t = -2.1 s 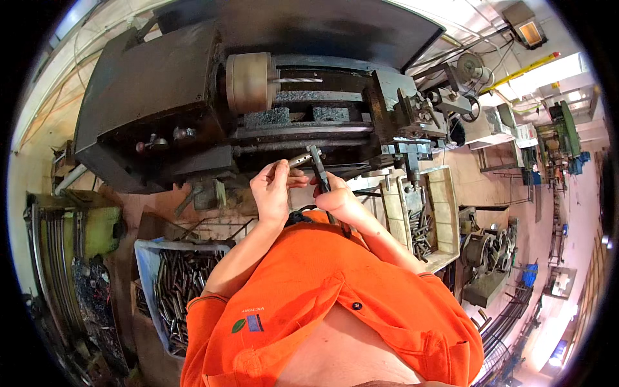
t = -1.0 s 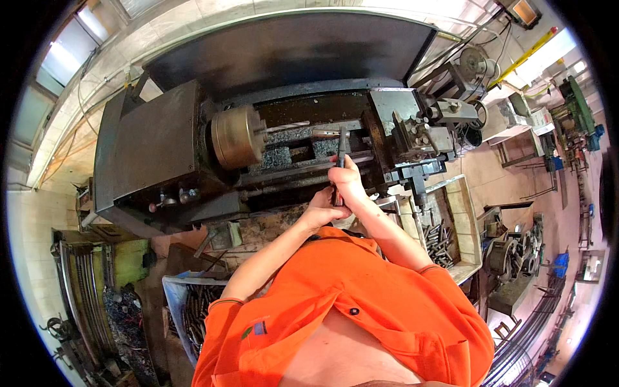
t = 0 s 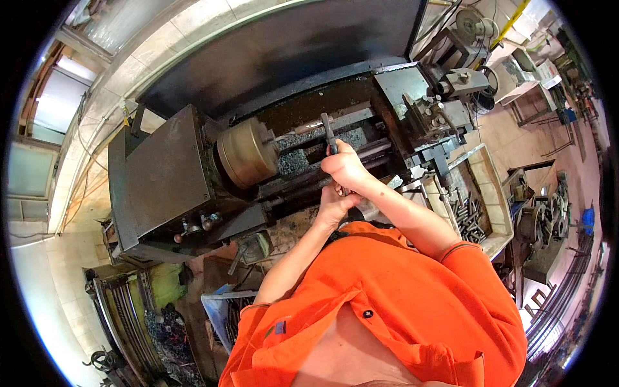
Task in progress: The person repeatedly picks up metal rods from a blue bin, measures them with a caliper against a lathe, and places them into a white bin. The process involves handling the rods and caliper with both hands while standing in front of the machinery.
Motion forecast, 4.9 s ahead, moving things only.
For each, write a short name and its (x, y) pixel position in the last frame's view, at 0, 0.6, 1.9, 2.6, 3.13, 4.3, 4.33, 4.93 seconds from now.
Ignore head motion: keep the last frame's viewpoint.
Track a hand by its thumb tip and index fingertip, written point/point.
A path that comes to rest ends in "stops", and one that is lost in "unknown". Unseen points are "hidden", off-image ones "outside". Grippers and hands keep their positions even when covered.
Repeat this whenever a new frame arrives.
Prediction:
dark metal pliers: (332, 142) (317, 146) (321, 143) (362, 146) (435, 238) (390, 217) (389, 217) (385, 220)
short metal rod with holes: (311, 126) (296, 133) (300, 127) (351, 116) (450, 226) hidden hidden hidden
left hand: (361, 198)/(350, 190) (350, 199)/(344, 193) (353, 195)/(345, 191) (372, 198)/(363, 180) (402, 260)/(405, 227) (244, 303)/(242, 302) (245, 303)/(243, 302) (248, 304)/(254, 303)
right hand: (327, 161)/(329, 154) (315, 167)/(317, 162) (316, 160)/(320, 158) (351, 156)/(355, 152) (428, 232)/(422, 227) (409, 208)/(396, 207) (408, 207)/(395, 207) (396, 215)/(385, 210)

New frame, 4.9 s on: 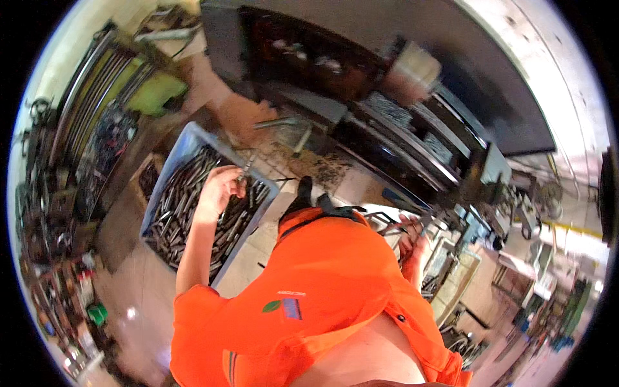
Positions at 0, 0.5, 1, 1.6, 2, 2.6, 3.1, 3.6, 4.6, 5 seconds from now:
dark metal pliers: (406, 224) (397, 210) (400, 211) (435, 189) (448, 175) (456, 151) (442, 135) (434, 129) (435, 124) (440, 128)
short metal rod with holes: (246, 168) (392, 192) (394, 193) (443, 165) (459, 152) (458, 126) (442, 114) (433, 106) (436, 104) (439, 105)
left hand: (238, 169)/(242, 173) (384, 186)/(378, 195) (389, 186)/(383, 196) (391, 219)/(394, 205) (412, 220)/(421, 203) (439, 200)/(441, 186) (422, 190)/(423, 179) (416, 188)/(420, 177) (419, 185)/(418, 174) (422, 183)/(417, 176)
right hand: (418, 230)/(412, 219) (391, 237)/(387, 220) (388, 236)/(393, 229) (419, 195)/(422, 190) (434, 177)/(436, 171) (442, 158)/(443, 152) (425, 146)/(429, 138) (421, 143)/(425, 138) (420, 138)/(425, 137) (424, 138)/(424, 137)

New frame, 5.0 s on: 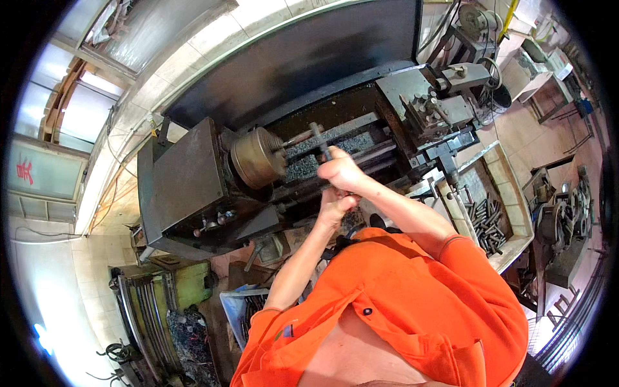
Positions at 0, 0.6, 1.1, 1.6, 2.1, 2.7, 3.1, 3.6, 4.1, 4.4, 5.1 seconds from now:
dark metal pliers: (323, 147) (316, 151) (366, 161) (436, 221) (463, 214) (400, 223) (391, 212) (396, 215) (379, 214) (358, 229) (364, 214)
short metal rod with holes: (304, 136) (297, 139) (353, 138) (452, 210) hidden hidden hidden hidden hidden hidden hidden
short metal rod with holes: hidden hidden hidden hidden hidden hidden hidden hidden (276, 275) (325, 218) (345, 207)
left hand: (354, 198)/(354, 191) (352, 201)/(350, 193) (374, 214)/(369, 194) (401, 247)/(404, 220) (315, 221)/(316, 222) (253, 316)/(249, 312) (273, 315)/(269, 312) (272, 317)/(269, 315) (266, 286)/(268, 278) (312, 230)/(316, 221) (331, 215)/(337, 208)
right hand: (322, 169)/(326, 163) (319, 172)/(323, 165) (358, 181)/(360, 170) (428, 220)/(422, 214) (469, 217)/(458, 214) (415, 212)/(402, 221) (400, 205)/(389, 214) (404, 209)/(394, 218) (390, 219)/(374, 210) (369, 251)/(360, 244) (373, 241)/(373, 231)

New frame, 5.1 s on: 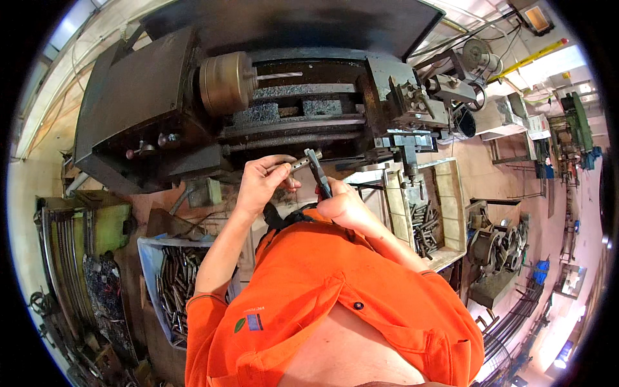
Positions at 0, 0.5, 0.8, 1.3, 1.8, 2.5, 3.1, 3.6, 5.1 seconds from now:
dark metal pliers: (319, 175) (332, 148) (340, 133) (331, 103) (290, 100) (293, 99) (293, 99) (287, 96) (289, 93)
short metal rod with holes: (303, 162) (324, 124) (334, 110) (318, 80) (277, 82) (280, 81) (279, 81) (275, 79) (274, 79)
left hand: (288, 165)/(294, 160) (326, 215)/(329, 189) (332, 199)/(335, 177) (338, 159)/(340, 143) (315, 160)/(312, 151) (321, 161)/(312, 154) (317, 157)/(314, 151) (313, 154)/(311, 151) (313, 147)/(311, 147)
right hand: (322, 206)/(323, 196) (320, 168)/(325, 158) (323, 150)/(326, 140) (321, 120)/(322, 111) (288, 120)/(292, 113) (290, 120)/(293, 115) (287, 119)/(294, 117) (283, 118)/(287, 115) (282, 114)/(288, 120)

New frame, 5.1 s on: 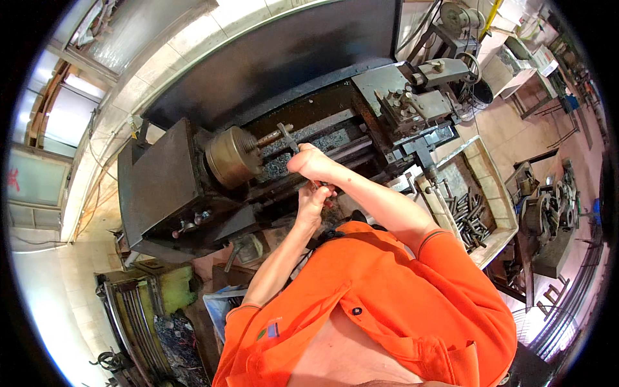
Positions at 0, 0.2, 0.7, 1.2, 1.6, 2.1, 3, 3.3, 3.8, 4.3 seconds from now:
dark metal pliers: (291, 144) (287, 141) (314, 137) (415, 214) (452, 223) (381, 217) (363, 211) (321, 222) (331, 221) (333, 211)
short metal rod with holes: (274, 136) (273, 135) (298, 124) (435, 199) hidden hidden hidden hidden hidden hidden
short metal rod with holes: hidden hidden hidden hidden hidden hidden (250, 296) (279, 222) (306, 213) (315, 204)
left hand: (328, 186)/(328, 186) (324, 184)/(326, 184) (343, 185)/(342, 183) (382, 249)/(382, 211) (331, 242)/(327, 218) (245, 314)/(239, 315) (243, 302)/(248, 299) (271, 238)/(268, 231) (300, 223)/(295, 218) (303, 217)/(301, 210)
right hand: (292, 165)/(300, 167) (289, 166)/(297, 167) (312, 156)/(317, 158) (400, 220)/(400, 206) (464, 225)/(454, 222) (397, 198)/(385, 207) (367, 208)/(354, 206) (341, 245)/(326, 240) (338, 250)/(337, 236) (341, 239)/(342, 230)

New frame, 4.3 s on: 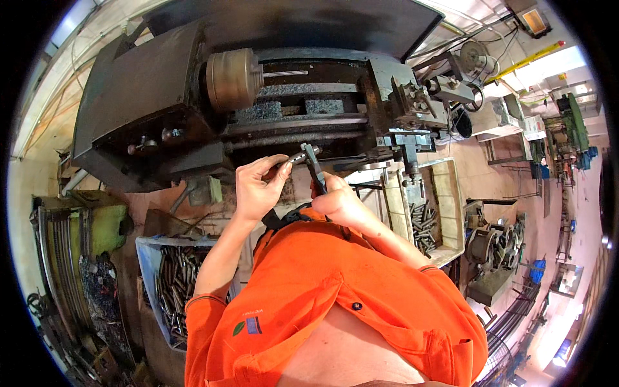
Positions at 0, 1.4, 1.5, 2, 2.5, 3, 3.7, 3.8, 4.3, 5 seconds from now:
dark metal pliers: (315, 171) (328, 99) (316, 97) (305, 96) (300, 96) (305, 97) (293, 96) (313, 94) (299, 98) (361, 127)
short metal rod with holes: (301, 157) (315, 76) (303, 79) (292, 79) (282, 80) (291, 81) (280, 79) (300, 77) (285, 80) (366, 101)
left hand: (287, 166)/(285, 159) (341, 155)/(341, 144) (332, 154)/(332, 147) (328, 156)/(325, 152) (328, 156)/(321, 151) (331, 157)/(323, 147) (323, 155)/(319, 149) (331, 155)/(328, 148) (322, 158)/(317, 153) (345, 182)/(337, 160)
right hand: (316, 203)/(318, 194) (318, 113)/(323, 110) (306, 115)/(310, 113) (297, 115)/(303, 113) (293, 117)/(298, 115) (295, 118)/(300, 116) (291, 114)/(295, 116) (301, 113)/(304, 114) (295, 116)/(300, 113) (346, 139)/(348, 129)

